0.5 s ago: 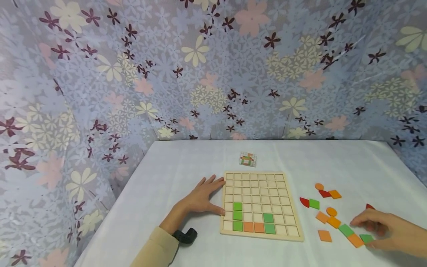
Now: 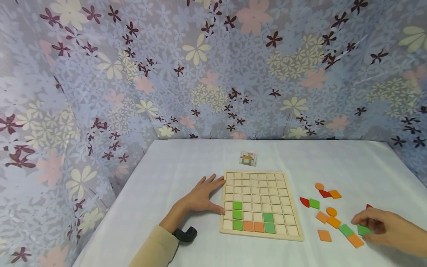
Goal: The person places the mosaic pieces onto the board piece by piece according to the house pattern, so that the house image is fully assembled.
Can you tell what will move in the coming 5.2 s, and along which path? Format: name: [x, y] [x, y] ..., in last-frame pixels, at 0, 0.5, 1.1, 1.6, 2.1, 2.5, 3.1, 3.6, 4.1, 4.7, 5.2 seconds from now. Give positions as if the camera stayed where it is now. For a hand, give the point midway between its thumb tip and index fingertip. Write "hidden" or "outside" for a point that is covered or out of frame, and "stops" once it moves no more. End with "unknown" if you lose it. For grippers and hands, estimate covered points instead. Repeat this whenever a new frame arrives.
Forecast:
green square tile: [364, 230] [356, 224] [324, 208] [299, 205] [286, 204] [276, 204] [267, 208] stops
right hand: [359, 229] [354, 223] [325, 206] [300, 204] [287, 203] [277, 203] [269, 207] [272, 208] [289, 206] [315, 209] [322, 213]

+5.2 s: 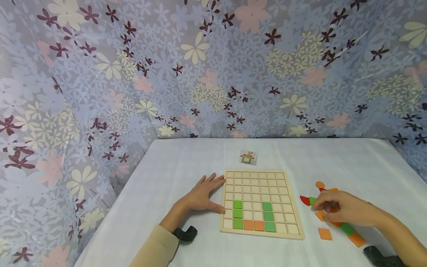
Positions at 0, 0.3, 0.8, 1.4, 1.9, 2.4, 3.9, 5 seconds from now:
orange square tile: [320, 215] [320, 213] [318, 209] [313, 207] [300, 201] [285, 198] [267, 197] [266, 197]
right hand: [322, 211] [321, 211] [319, 207] [313, 204] [300, 201] [288, 197] [270, 195] [304, 199]

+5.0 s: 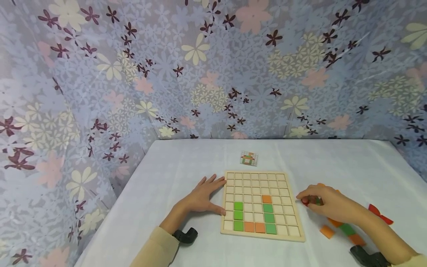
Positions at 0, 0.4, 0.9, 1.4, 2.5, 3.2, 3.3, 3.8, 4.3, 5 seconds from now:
orange square tile: [327, 232] [327, 232] [326, 232] [323, 226] [314, 213] [297, 203] [294, 202] [286, 199] [272, 195] [262, 197]
right hand: [305, 201] [314, 212] [320, 222] [321, 223] [314, 212] [297, 202] [295, 201] [286, 198] [273, 194] [263, 197]

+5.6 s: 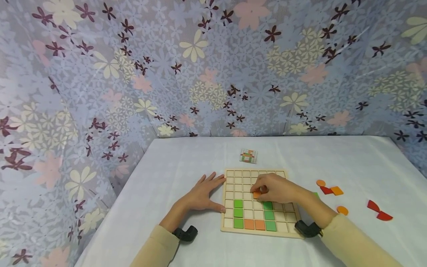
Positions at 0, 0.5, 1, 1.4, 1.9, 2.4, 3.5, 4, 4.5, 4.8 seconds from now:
right hand: [258, 195] [258, 196] [273, 190] [284, 189] [301, 188] [320, 187] [335, 187] [338, 189] [339, 191] [342, 197]

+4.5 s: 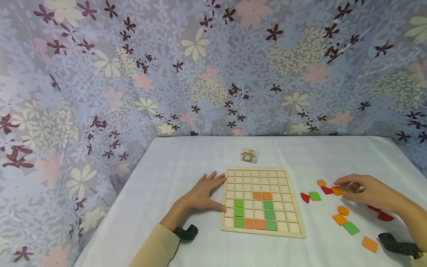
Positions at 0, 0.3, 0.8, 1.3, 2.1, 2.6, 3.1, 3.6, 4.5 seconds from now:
orange square tile: [370, 244] [370, 244] [370, 244] [370, 244] [370, 243] [368, 239] [369, 239] [359, 226] [320, 207]
right hand: [339, 191] [343, 197] [353, 208] [357, 213] [362, 229] [365, 231] [365, 232] [358, 225] [322, 206]

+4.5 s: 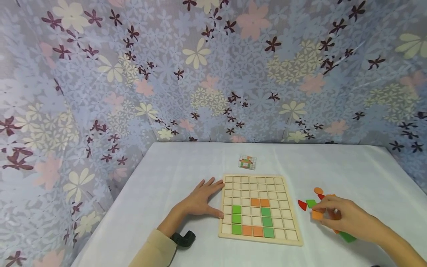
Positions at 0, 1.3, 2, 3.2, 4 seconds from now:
orange square tile: [317, 215] [279, 205] [268, 202] [250, 199] [246, 201]
right hand: [319, 214] [281, 204] [270, 200] [252, 198] [249, 201]

